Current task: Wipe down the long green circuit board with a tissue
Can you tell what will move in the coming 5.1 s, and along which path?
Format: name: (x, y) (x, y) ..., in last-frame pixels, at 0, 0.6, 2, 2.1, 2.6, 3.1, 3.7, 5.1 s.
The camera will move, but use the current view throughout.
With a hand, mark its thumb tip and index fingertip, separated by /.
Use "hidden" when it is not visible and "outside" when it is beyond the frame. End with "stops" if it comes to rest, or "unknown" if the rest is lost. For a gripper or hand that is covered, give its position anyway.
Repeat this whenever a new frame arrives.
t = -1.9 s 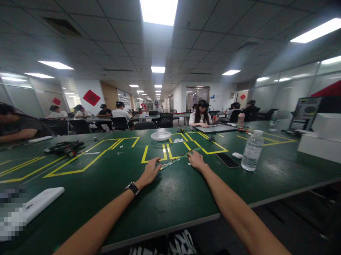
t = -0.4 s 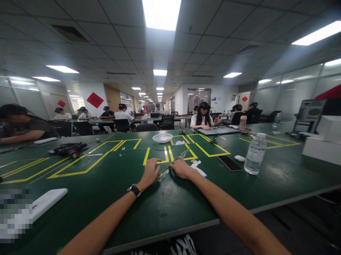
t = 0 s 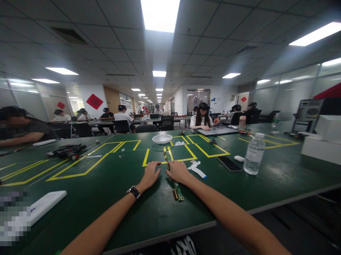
long green circuit board: (172, 173) (173, 169) (160, 168) (160, 169) (161, 180) (161, 180) (161, 179) (166, 178)
white ribbon strip with blue tip: (197, 169) (197, 169) (194, 169) (194, 169) (176, 177) (176, 175) (176, 174) (185, 177)
left hand: (159, 169)/(161, 165) (161, 170)/(164, 167) (153, 163)/(152, 162) (153, 162)/(152, 162) (163, 164)/(164, 165) (166, 165)/(167, 164) (165, 165)/(167, 163) (167, 165)/(170, 164)

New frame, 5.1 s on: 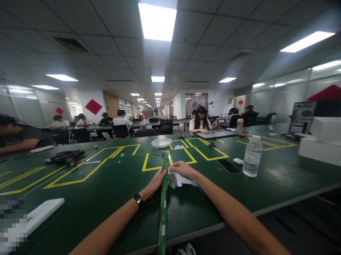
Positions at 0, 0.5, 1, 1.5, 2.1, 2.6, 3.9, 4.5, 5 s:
long green circuit board: (165, 183) (180, 168) (183, 161) (183, 161) (183, 161) (183, 173) (156, 181) stops
white ribbon strip with blue tip: (183, 180) (197, 171) (191, 169) (191, 169) (191, 169) (191, 169) hidden (177, 173) (177, 181)
left hand: (166, 169)/(169, 168) (152, 165)/(153, 164) (154, 168)/(155, 164) (156, 169)/(156, 165) (156, 169)/(159, 168) (156, 170)/(159, 169) (157, 166)/(157, 168) stops
right hand: (170, 169)/(172, 173) (196, 162)/(196, 161) (194, 163)/(193, 158) (193, 163)/(191, 158) (175, 167)/(174, 164) (175, 168)/(178, 164) (189, 165)/(193, 165) (180, 164)/(184, 163) (175, 170)/(174, 167)

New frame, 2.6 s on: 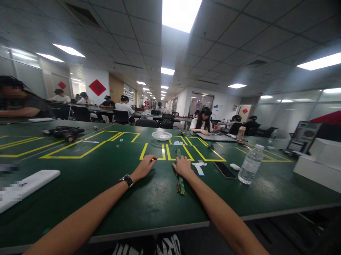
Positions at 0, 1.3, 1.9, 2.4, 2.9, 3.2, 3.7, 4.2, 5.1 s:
long green circuit board: (180, 169) (152, 171) (152, 171) (152, 173) (152, 177) (154, 176) (154, 174) (155, 174) (159, 173)
white ribbon strip with blue tip: (199, 167) hidden (177, 167) (177, 175) (173, 177) (171, 177) (172, 176) (173, 177) (177, 178)
left hand: (155, 160)/(158, 160) (156, 157)/(156, 159) (157, 157)/(156, 158) (159, 158)/(158, 159) (160, 159)/(161, 161) (162, 160)/(163, 161) (162, 160)/(164, 160) (162, 160)/(164, 161) (164, 163)/(167, 161)
right hand: (173, 163)/(176, 159) (188, 162)/(191, 163) (179, 159)/(183, 159) (173, 164)/(173, 161) (164, 163)/(165, 166) stops

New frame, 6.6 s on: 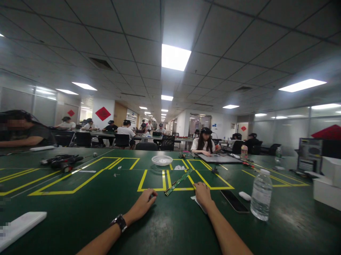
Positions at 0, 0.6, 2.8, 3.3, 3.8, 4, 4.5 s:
long green circuit board: (180, 181) (179, 185) (156, 197) (154, 211) (151, 218) stops
white ribbon strip with blue tip: (197, 200) (197, 200) (192, 197) (181, 208) (174, 217) stops
left hand: (156, 197)/(157, 197) (156, 198)/(158, 198) (156, 186)/(155, 191) (156, 190)/(156, 191) (159, 191)/(157, 191) stops
right hand: (197, 189)/(193, 185) (168, 196)/(168, 194) (193, 194)/(193, 192) (181, 196)/(185, 192) (162, 200)/(163, 204) stops

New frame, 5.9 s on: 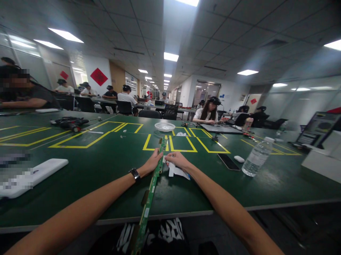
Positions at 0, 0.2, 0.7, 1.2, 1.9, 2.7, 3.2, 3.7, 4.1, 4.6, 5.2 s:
long green circuit board: (157, 171) (157, 171) (163, 167) (177, 156) (178, 149) (181, 152) (179, 159) (176, 157) (169, 159) (162, 161) (155, 163)
white ribbon strip with blue tip: (178, 171) (179, 170) (185, 167) (200, 162) (198, 160) (198, 160) (198, 160) (198, 160) (198, 160) (198, 160) (193, 162)
left hand: (164, 152)/(163, 153) (164, 152)/(163, 152) (163, 150)/(163, 150) (157, 149)/(157, 147) (159, 151)/(160, 149) (160, 152)/(162, 151) (161, 153)/(162, 152) (162, 154)/(164, 154) (165, 154)/(167, 155) (158, 147)/(160, 149) (159, 148)/(160, 153)
right hand: (165, 158)/(166, 162) (164, 157)/(166, 162) (170, 155)/(171, 159) (195, 152)/(195, 150) (193, 154)/(191, 146) (173, 153)/(173, 150) (174, 157)/(177, 155) (175, 158)/(175, 156) (172, 159)/(170, 159) (167, 153)/(167, 151) (191, 155)/(191, 153)

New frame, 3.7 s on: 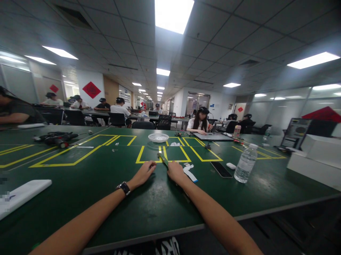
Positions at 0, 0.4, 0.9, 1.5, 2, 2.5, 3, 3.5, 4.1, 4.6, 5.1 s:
long green circuit board: (169, 169) (163, 171) (155, 174) (148, 177) (150, 179) (151, 180) (151, 181) (151, 181) (152, 182) (159, 174) (170, 166)
white ribbon strip with blue tip: (189, 171) (189, 171) (189, 171) (186, 172) (169, 180) (171, 179) (172, 179) (172, 180) (174, 182) (177, 174) (190, 172)
left hand: (155, 166)/(157, 166) (158, 166)/(160, 167) (151, 159)/(153, 161) (152, 160)/(153, 165) (158, 163)/(159, 165) (158, 164)/(160, 165) (158, 164)/(160, 164) (158, 165)/(160, 164) (159, 165)/(162, 166) (154, 160)/(157, 160) (149, 158)/(150, 157)
right hand: (168, 169)/(168, 167) (165, 171)/(164, 170) (160, 165)/(160, 163) (184, 165)/(184, 163) (160, 168)/(161, 170) (160, 168)/(161, 171) (160, 168)/(161, 171) (160, 168)/(161, 171) (159, 169)/(162, 174) (167, 162)/(167, 167) (188, 161)/(189, 161)

